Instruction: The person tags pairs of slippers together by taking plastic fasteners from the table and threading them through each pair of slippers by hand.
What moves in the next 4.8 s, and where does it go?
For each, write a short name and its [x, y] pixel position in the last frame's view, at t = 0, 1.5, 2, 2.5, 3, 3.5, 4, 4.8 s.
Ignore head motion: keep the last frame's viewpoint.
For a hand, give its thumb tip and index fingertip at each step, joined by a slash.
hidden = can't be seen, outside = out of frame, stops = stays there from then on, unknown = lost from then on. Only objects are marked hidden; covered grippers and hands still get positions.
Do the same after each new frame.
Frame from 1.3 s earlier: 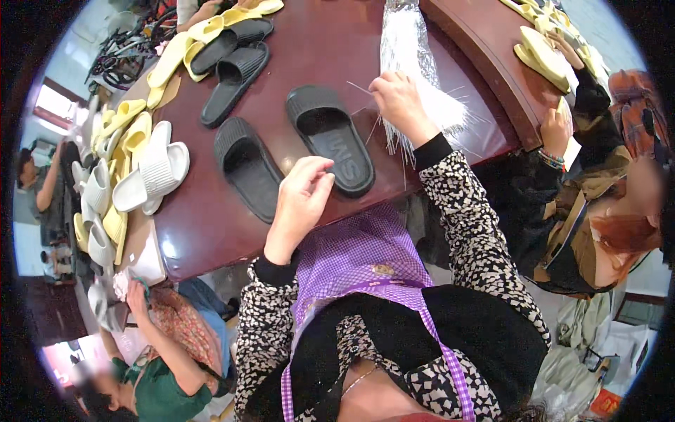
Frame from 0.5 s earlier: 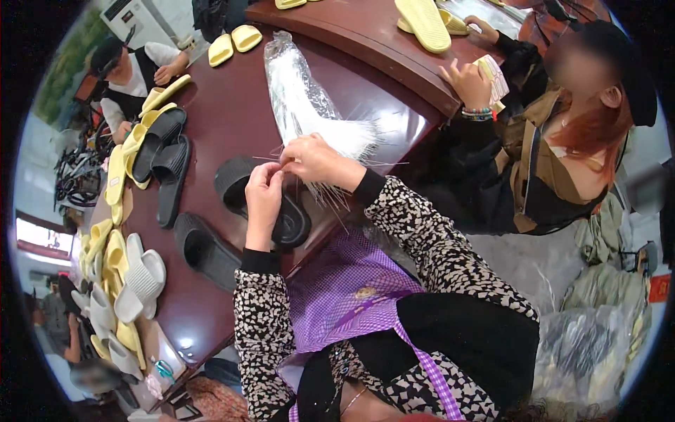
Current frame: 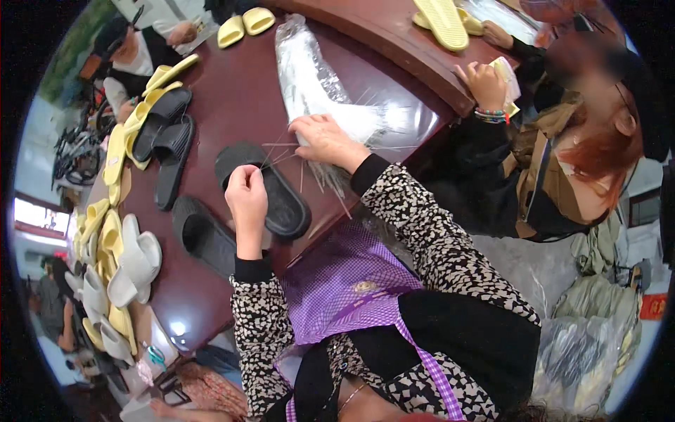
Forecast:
black slipper (left foot): [204, 235] [204, 235] [204, 235] [204, 235] [204, 235] [204, 235] [212, 245] [207, 255]
black slipper (right foot): [265, 190] [265, 190] [265, 190] [265, 190] [265, 190] [286, 180] [266, 194] [266, 208]
thin clear plastic fastener: [276, 160] [251, 188] [302, 236] [273, 212] [238, 195] [237, 187] [236, 203] [212, 182]
left hand: [259, 168]/[257, 168] [254, 228]/[249, 225] [280, 269]/[276, 264] [258, 230]/[254, 230] [232, 210]/[231, 212] [227, 219]/[224, 220] [225, 222]/[222, 222] [207, 225]/[202, 219]
right hand: [303, 150]/[294, 129] [251, 198]/[245, 203] [298, 196]/[306, 202] [269, 159]/[279, 157] [240, 143]/[242, 139] [225, 157]/[233, 144] [191, 181]/[189, 180] [214, 156]/[212, 152]

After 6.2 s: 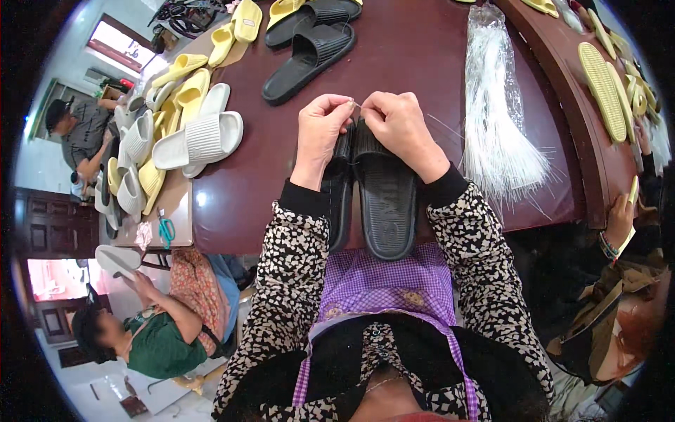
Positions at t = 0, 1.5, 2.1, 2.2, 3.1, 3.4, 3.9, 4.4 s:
left hand: [350, 101]/[351, 101] [345, 107]/[339, 75] [159, 352]/[85, 162] [145, 349]/[70, 174] [126, 334]/[87, 258] [113, 325]/[87, 270] [86, 300]/[73, 265] [66, 285]/[62, 261]
right hand: [369, 108]/[372, 109] [380, 96]/[378, 93] [376, 99]/[368, 98] [374, 133]/[352, 142] [204, 385]/[202, 371] [154, 365]/[157, 359] [99, 329]/[103, 328] [71, 307]/[74, 308]

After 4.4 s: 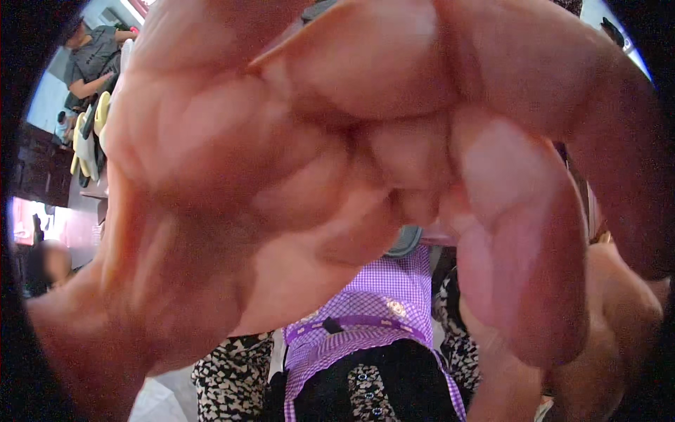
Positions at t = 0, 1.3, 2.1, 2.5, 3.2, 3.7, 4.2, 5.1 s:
black slipper (left foot): [547, 196] [547, 196] [547, 196] [547, 196] [632, 197] [648, 205] stops
black slipper (right foot): [404, 241] [404, 241] [404, 241] [627, 236] [641, 212] [652, 212] stops
light gray slipper (right foot): hidden [633, 236] [633, 236] [633, 236] [605, 228] [634, 228] [637, 222] [623, 215]
light gray slipper (left foot): hidden [597, 217] [597, 217] [597, 217] [576, 209] [612, 224] [617, 245] [593, 222]
left hand: [191, 298]/[332, 3] [600, 247]/[599, 242] [607, 236]/[610, 228] [574, 228]/[578, 227] [561, 224]/[552, 218] [610, 214]/[607, 204] [633, 221]/[635, 205] [605, 220]/[602, 215]
right hand: [607, 352]/[582, 364] [621, 234]/[620, 232] [613, 211]/[614, 210] [615, 213]/[617, 205] [649, 202]/[651, 194] [631, 214]/[634, 201] [631, 213]/[641, 199] [622, 206]/[629, 189]

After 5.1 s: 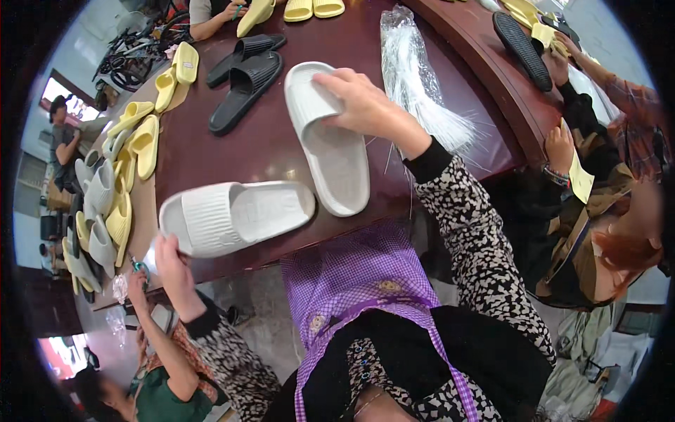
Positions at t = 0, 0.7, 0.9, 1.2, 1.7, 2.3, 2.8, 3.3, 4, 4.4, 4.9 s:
light gray slipper (right foot): [327, 139] [311, 144] stops
light gray slipper (left foot): [238, 216] [256, 167] stops
thin clear plastic fastener: hidden [364, 113] [366, 118] [363, 117] [364, 135] [319, 149] [230, 204] [280, 219] [246, 191] [286, 140] [314, 44]
left hand: [172, 234]/[175, 226] [285, 177]/[283, 162] [326, 188]/[325, 173] [358, 178]/[356, 162] [362, 148]/[362, 137] [281, 180]/[281, 177] [211, 254]/[212, 255] [267, 234]/[266, 231] [228, 208]/[210, 191] [323, 203]/[300, 167] [345, 207]/[356, 201]
right hand: [329, 120]/[322, 75] [372, 118]/[375, 113] [378, 119]/[380, 117] [376, 119]/[379, 119] [368, 135]/[370, 134] [382, 135]/[378, 114] [386, 125]/[382, 105] [299, 189]/[277, 181] [294, 173]/[287, 176] [288, 122]/[274, 120] [309, 96]/[296, 99]

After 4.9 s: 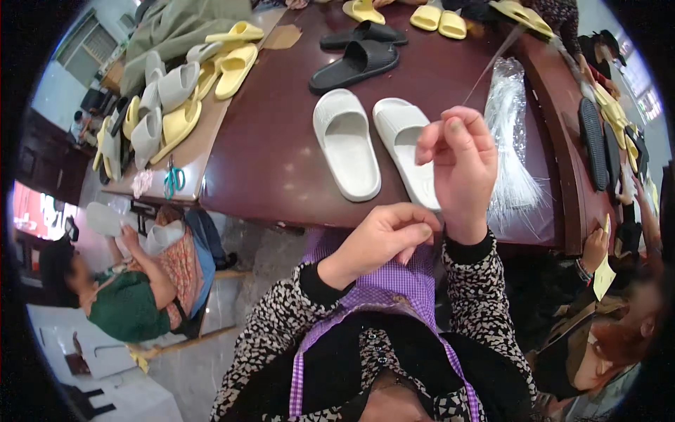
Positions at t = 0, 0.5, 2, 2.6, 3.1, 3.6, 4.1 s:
light gray slipper (left foot): [347, 145] [347, 145] [347, 145] [347, 145] [347, 145] [368, 184] [354, 204]
thin clear plastic fastener: [480, 79] [500, 89] [400, 174] [392, 166] [399, 189] [378, 167] [356, 143]
left hand: [426, 227]/[435, 226] [442, 203]/[444, 199] [378, 167]/[377, 164] [373, 164]/[371, 164] [383, 194]/[382, 196] [380, 177]/[378, 174] [366, 199]/[366, 198]
right hand: [453, 119]/[441, 115] [456, 121]/[450, 114] [432, 160]/[433, 158] [433, 122]/[436, 120] [417, 122]/[421, 120] [366, 121]/[364, 120] [364, 145]/[362, 143]

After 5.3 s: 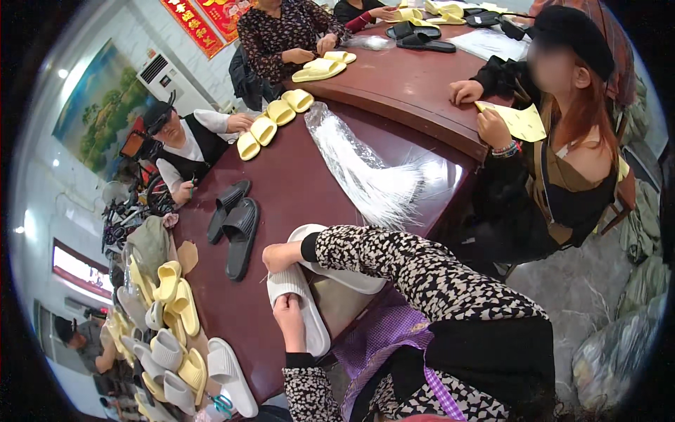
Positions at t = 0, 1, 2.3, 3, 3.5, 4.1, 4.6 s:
light gray slipper (right foot): [337, 264] [337, 264] [337, 264] [337, 264] [337, 264] [337, 264] [321, 263]
light gray slipper (left foot): [298, 308] [308, 307] [308, 307] [308, 307] [308, 307] [308, 307] [301, 294]
thin clear plastic fastener: [266, 276] [254, 264] [272, 255] [276, 258] [276, 261] hidden hidden
left hand: [292, 294]/[295, 294] [266, 265]/[267, 263] [268, 261]/[271, 259] [270, 262]/[274, 259] [273, 265]/[276, 264] [256, 275]/[254, 269] [247, 370]/[239, 370]
right hand: [275, 268]/[275, 269] [262, 259]/[263, 258] [281, 250]/[278, 250] [282, 252]/[281, 253] [279, 257]/[280, 258] [278, 227]/[273, 224] [305, 273]/[292, 261]

